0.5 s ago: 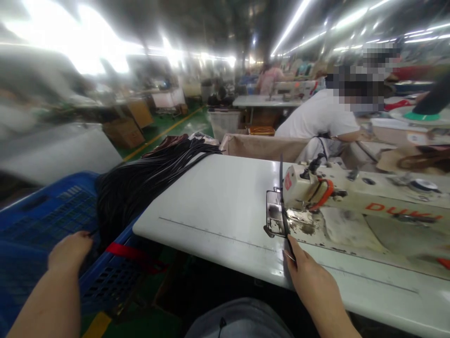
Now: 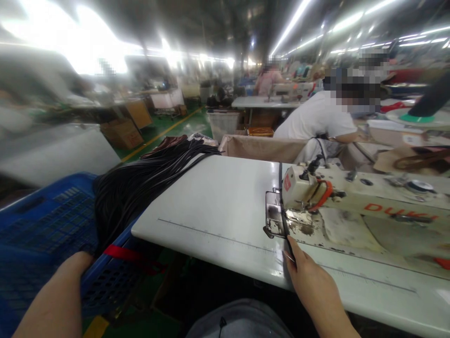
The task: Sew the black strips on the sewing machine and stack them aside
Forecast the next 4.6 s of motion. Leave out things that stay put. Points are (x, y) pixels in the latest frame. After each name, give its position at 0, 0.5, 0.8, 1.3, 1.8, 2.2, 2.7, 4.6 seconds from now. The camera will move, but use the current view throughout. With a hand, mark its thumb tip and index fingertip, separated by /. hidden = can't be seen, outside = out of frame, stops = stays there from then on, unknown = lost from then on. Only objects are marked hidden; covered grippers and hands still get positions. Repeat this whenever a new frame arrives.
black strip: (285, 223) (285, 227) (288, 232) (289, 238) (287, 239) (284, 220) (284, 214) (263, 176)
small thread snips: (288, 256) (286, 257) (286, 256) (290, 262) (305, 264) (308, 265) (309, 268) (311, 273)
right hand: (288, 252)/(289, 237) (289, 254)/(288, 237) (288, 255)/(288, 237) (290, 255)/(290, 240) (298, 256)/(293, 246) (300, 256)/(293, 250) (301, 258)/(292, 254) (304, 265)/(296, 261)

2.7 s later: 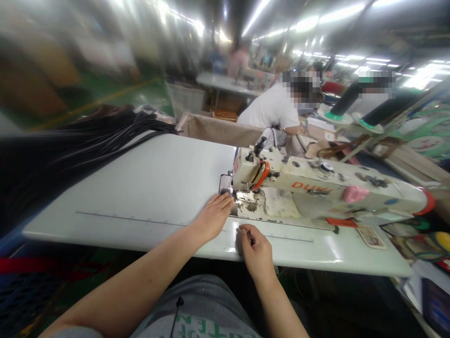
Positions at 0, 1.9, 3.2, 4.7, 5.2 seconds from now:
black strip: (234, 194) (217, 158) (213, 173) (226, 234) (223, 235)
small thread snips: (250, 238) (250, 242) (250, 244) hidden (316, 316)
left hand: (227, 211)/(234, 204) (230, 190)/(235, 186) (232, 210)/(233, 207) (233, 226)/(234, 217) (230, 222)/(232, 214)

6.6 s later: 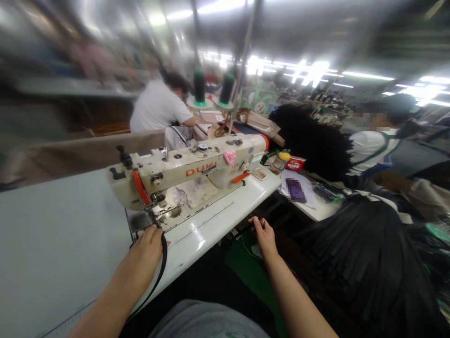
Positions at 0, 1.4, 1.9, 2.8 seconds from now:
black strip: (164, 255) (174, 243) (152, 217) (140, 200)
black strip: (243, 230) (209, 220) (204, 225) (198, 230)
small thread snips: hidden (221, 233) (219, 237) (215, 243)
left hand: (163, 241)/(165, 232) (161, 237)/(166, 230) (161, 238)/(167, 229) (150, 236)/(161, 224)
right hand: (255, 216)/(251, 222) (215, 240)/(213, 229) (207, 240)/(208, 227) (202, 244)/(202, 232)

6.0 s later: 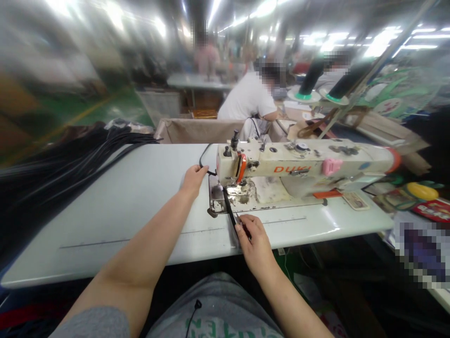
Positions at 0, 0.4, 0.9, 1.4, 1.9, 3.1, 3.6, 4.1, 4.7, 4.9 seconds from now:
black strip: (202, 158) (180, 168) (162, 182) (161, 184) (160, 188) outside (34, 221) (69, 194) hidden hidden
black strip: (231, 213) (224, 214) (224, 214) (224, 214) (224, 205) (220, 198) (221, 198) (224, 203) (225, 210) (225, 212)
small thread snips: (244, 226) (213, 215) (195, 214) (194, 215) (231, 229) (233, 226) (232, 225) (231, 228) (232, 230) (234, 228)
right hand: (238, 225)/(235, 218) (216, 220)/(211, 226) (195, 210)/(191, 221) (196, 211)/(192, 222) (234, 225)/(232, 209) stops

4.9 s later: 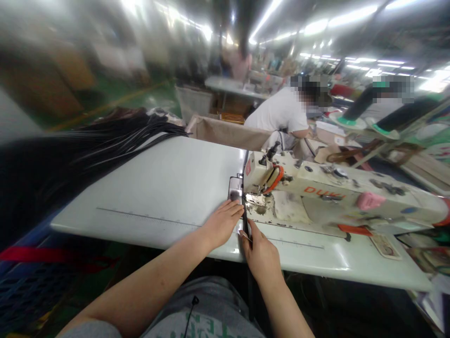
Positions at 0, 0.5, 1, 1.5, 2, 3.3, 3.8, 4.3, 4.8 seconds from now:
black strip: (245, 218) (246, 230) (245, 216) (244, 204) (241, 196) (241, 194) (234, 185) (226, 176) (218, 166)
small thread snips: (246, 237) (260, 237) (261, 239) (260, 238) (259, 241) (260, 243) stops
left hand: (235, 218)/(245, 211) (238, 219)/(245, 209) (236, 219)/(244, 210) (233, 219)/(244, 211) (233, 211)/(243, 205) (244, 187)/(248, 182) unknown
right hand: (244, 232)/(248, 219) (252, 230)/(251, 225) (253, 231)/(250, 228) (253, 231)/(250, 229) (254, 234)/(249, 230) (255, 237)/(250, 233) stops

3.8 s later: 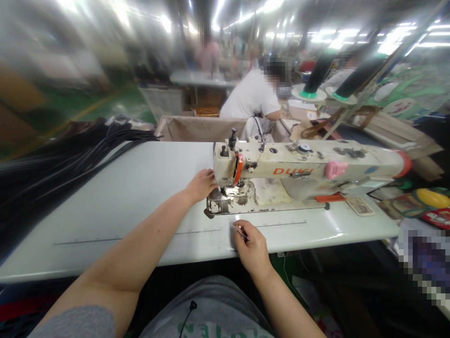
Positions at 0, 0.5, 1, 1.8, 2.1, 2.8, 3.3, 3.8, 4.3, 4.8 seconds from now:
black strip: (211, 181) (200, 173) (189, 165) (190, 170) (194, 172) (192, 184) (195, 185) (196, 184) (198, 180) (189, 174)
small thread snips: (243, 233) (243, 233) (244, 235) (242, 234) (243, 233) (244, 235) (248, 233) (252, 233) (254, 233) (277, 204)
right hand: (238, 229)/(233, 226) (238, 229)/(233, 227) (239, 230)/(233, 227) (238, 230)/(233, 227) (238, 229)/(233, 227) (239, 231)/(233, 229) (238, 225)/(236, 225) (238, 223)/(239, 224) (240, 222)/(243, 224) (272, 199)/(270, 196)

